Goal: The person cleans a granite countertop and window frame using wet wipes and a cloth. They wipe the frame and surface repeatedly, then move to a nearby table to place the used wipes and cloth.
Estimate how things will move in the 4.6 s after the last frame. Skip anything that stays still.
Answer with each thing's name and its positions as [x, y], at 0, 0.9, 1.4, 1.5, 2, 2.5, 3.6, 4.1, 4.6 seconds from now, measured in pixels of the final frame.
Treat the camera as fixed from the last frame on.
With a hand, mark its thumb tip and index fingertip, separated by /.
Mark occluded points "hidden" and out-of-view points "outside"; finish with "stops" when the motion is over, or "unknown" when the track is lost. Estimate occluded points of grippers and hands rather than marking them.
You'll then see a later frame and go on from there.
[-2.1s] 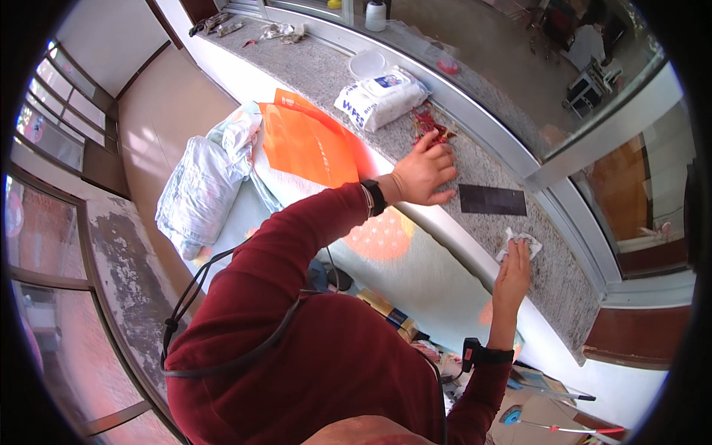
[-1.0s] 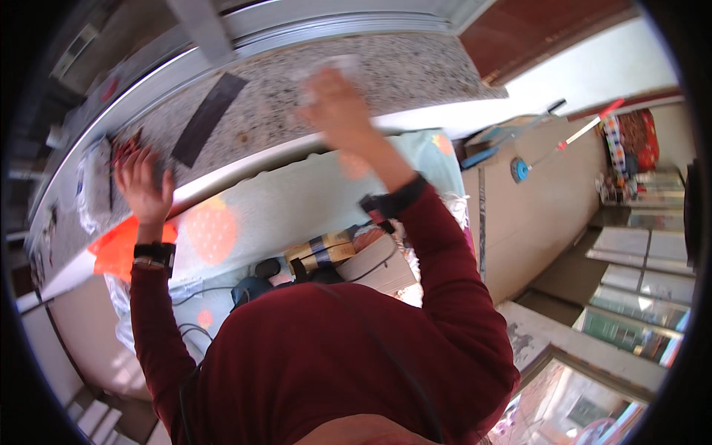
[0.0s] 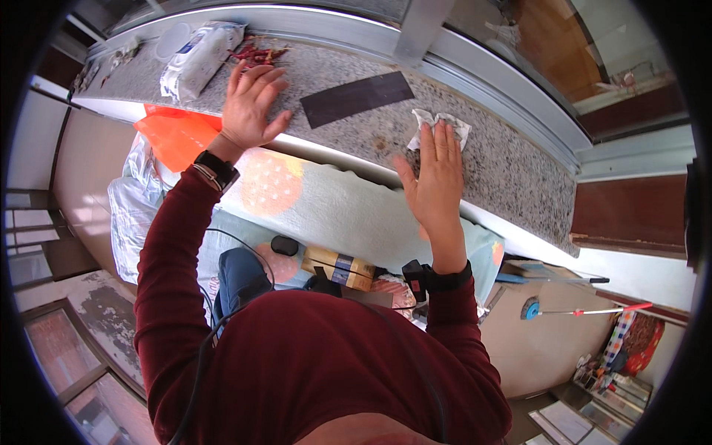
white wet wipe: [441, 127] [393, 81] [355, 117] [360, 105] [414, 123] [474, 150] [469, 143] [363, 70] [334, 53]
black rectangular strip: [356, 99] [347, 104] [369, 92] [372, 90] [364, 98] [359, 107] [533, 206] stops
bunch of dried red chilies: [257, 55] [257, 55] [257, 55] [257, 55] [257, 55] [257, 55] [257, 55] [257, 55] [272, 56]
left hand: [289, 109]/[286, 81] [308, 130]/[318, 109] [310, 133]/[319, 112] [308, 133]/[317, 111] [307, 134]/[316, 110] [307, 135]/[309, 122] [382, 118]/[406, 98] [211, 89]/[173, 56] [200, 75]/[175, 44]
right hand: [401, 159]/[430, 128] [376, 103]/[390, 86] [332, 137]/[351, 117] [336, 125]/[354, 106] [397, 132]/[416, 121] [450, 147]/[465, 139] [441, 140]/[465, 133] [333, 86]/[357, 69] [311, 65]/[325, 48]

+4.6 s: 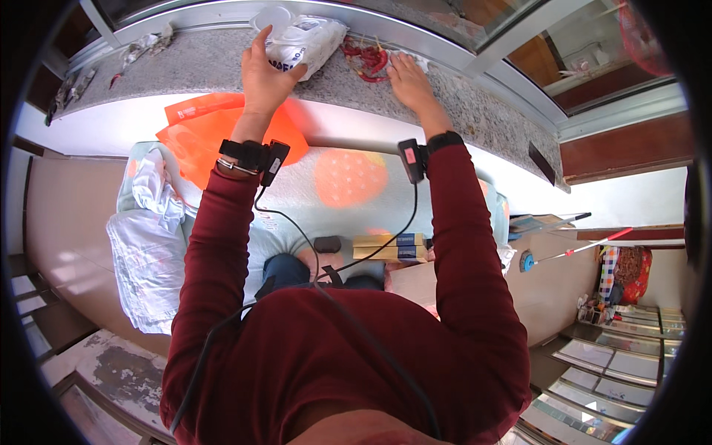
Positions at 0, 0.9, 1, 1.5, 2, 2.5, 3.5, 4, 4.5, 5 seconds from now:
white wet wipe: [407, 62] [370, 54] [359, 52] [335, 71] [350, 55] [398, 78] [251, 78] [459, 91] [396, 57] [442, 87]
pack of wet wipes: [306, 46] [202, 46] [204, 44] [214, 46] [217, 46] [218, 48] [217, 47] [215, 48] [217, 48] [309, 31]
bunch of dried red chilies: [366, 59] [348, 38] [341, 39] [303, 38] [308, 41] [302, 38] stops
left hand: [301, 66]/[267, 28] [186, 69]/[164, 62] [189, 68]/[168, 60] [203, 68]/[180, 57] [205, 69]/[182, 55] [205, 68]/[181, 53] [199, 71]/[180, 62] [198, 74]/[177, 59] [196, 73]/[179, 62] [259, 56]/[245, 37]
right hand: [390, 71]/[394, 57] [353, 67]/[360, 51] [340, 62]/[348, 46] [329, 94]/[331, 74] [350, 64]/[351, 52] [396, 87]/[402, 71] [268, 109]/[262, 90] [447, 105]/[451, 95] [387, 74]/[391, 63] [428, 100]/[433, 91]

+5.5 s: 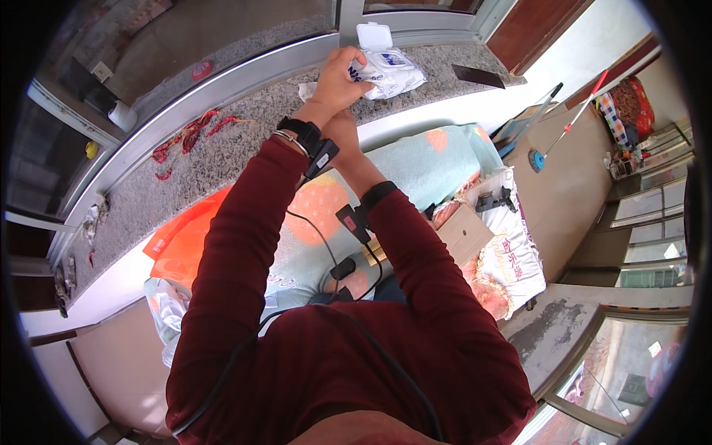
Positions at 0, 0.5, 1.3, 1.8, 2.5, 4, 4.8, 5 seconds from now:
white wet wipe: [308, 91] hidden hidden hidden [146, 180] [205, 137] [196, 144] [198, 163]
pack of wet wipes: [388, 72] [386, 74] [385, 76] [372, 75] stops
bunch of dried red chilies: [191, 135] [191, 135] [191, 135] [191, 135] [190, 137] [268, 101] stops
single dried red chili: [91, 258] [91, 258] [91, 258] [91, 258] [91, 258] [91, 258] [118, 189] [191, 130]
left hand: [370, 88]/[363, 64] [358, 97]/[366, 72] [396, 83]/[384, 80] [294, 126]/[291, 101] [122, 213]/[117, 210] [123, 215]/[115, 211] [126, 190]/[123, 182] [182, 125]/[182, 108]
right hand: [307, 130]/[308, 116] [307, 130]/[309, 120] [304, 136]/[307, 109] [324, 136]/[317, 116] [158, 201]/[150, 183] [214, 165]/[214, 138] [200, 176]/[200, 148] [198, 176]/[197, 148]

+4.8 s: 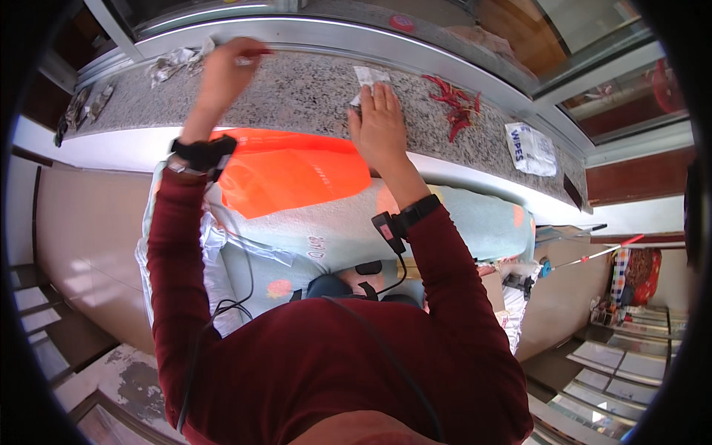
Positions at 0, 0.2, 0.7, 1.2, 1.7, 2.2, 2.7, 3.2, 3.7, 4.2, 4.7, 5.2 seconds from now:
white wet wipe: [370, 81] [360, 99] [269, 101] [183, 57] [212, 60] [246, 65] [245, 78] [392, 129] [358, 118] [350, 113] [341, 108] [346, 106]
single dried red chili: [258, 52] [402, 73] hidden hidden hidden hidden hidden hidden hidden hidden hidden hidden
crumpled dirty grey-white cloth: [178, 62] [178, 62] [178, 62] [178, 62] [148, 75] [244, 66] [231, 87] [377, 128] [335, 124] [325, 116] [319, 107] [327, 103]
left hand: [258, 61]/[263, 50] [380, 57]/[393, 44] [167, 95]/[160, 88] [168, 96]/[156, 83] [170, 99]/[156, 85] [168, 100]/[154, 83] [165, 98]/[150, 85] [165, 97]/[149, 86] [161, 101]/[147, 87] [144, 223]/[126, 224] [236, 423]/[234, 424] [197, 386]/[195, 387]
right hand: [351, 112]/[369, 87] [351, 110]/[368, 86] [287, 113]/[277, 101] [195, 59]/[183, 55] [156, 66]/[138, 74] [260, 77]/[247, 67] [246, 101]/[233, 89] [376, 147]/[371, 128] [353, 143]/[336, 124] [341, 130]/[323, 116] [335, 123]/[323, 107] [345, 123]/[326, 105]

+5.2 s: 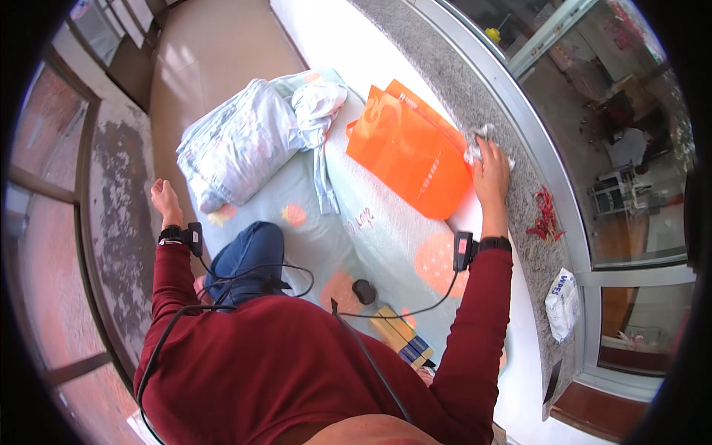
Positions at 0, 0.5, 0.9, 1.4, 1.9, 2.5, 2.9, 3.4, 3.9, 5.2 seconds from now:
white wet wipe: [489, 152] [433, 65] [381, 14] [415, 47] [494, 115] [429, 29] [432, 31] [419, 20] [416, 17] [418, 14]
crumpled dirty grey-white cloth: [479, 142] [412, 47] outside [396, 26] [483, 94] hidden hidden hidden hidden hidden
left hand: [165, 181]/[162, 180] [249, 132]/[246, 135] [259, 150]/[256, 154] [315, 60]/[314, 52] [429, 39]/[432, 28] [418, 37]/[421, 29] [417, 39]/[420, 28] [416, 40]/[416, 30] [416, 40]/[416, 30] [417, 46]/[416, 38]
right hand: [478, 161]/[481, 139] [424, 76]/[422, 55] [368, 16]/[375, 5] [402, 55]/[405, 40] [482, 121]/[490, 110] [435, 34]/[434, 27] [434, 35]/[438, 32] [420, 21]/[427, 23] [417, 16]/[424, 19] [420, 16]/[419, 9]

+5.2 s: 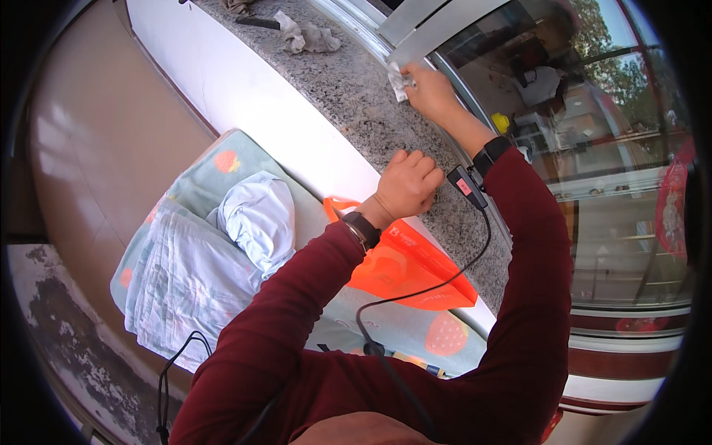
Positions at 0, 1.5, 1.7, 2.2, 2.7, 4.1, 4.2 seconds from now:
white wet wipe: [398, 81] [486, 236] [437, 163] [395, 122] [509, 246] [492, 275] [493, 272]
crumpled dirty grey-white cloth: hidden [480, 231] [435, 157] [374, 112] [505, 242] [494, 257] [493, 254]
left hand: [429, 188]/[434, 182] [426, 191]/[432, 187] [426, 203]/[432, 198] [425, 194]/[429, 190] [420, 185]/[423, 184] [411, 167]/[415, 167] [411, 164]/[414, 164]
right hand: [404, 87]/[400, 71] [477, 248]/[474, 232] [448, 190]/[433, 174] [400, 135]/[384, 116] [498, 252]/[501, 244] [482, 279]/[488, 266] [483, 278]/[489, 266]

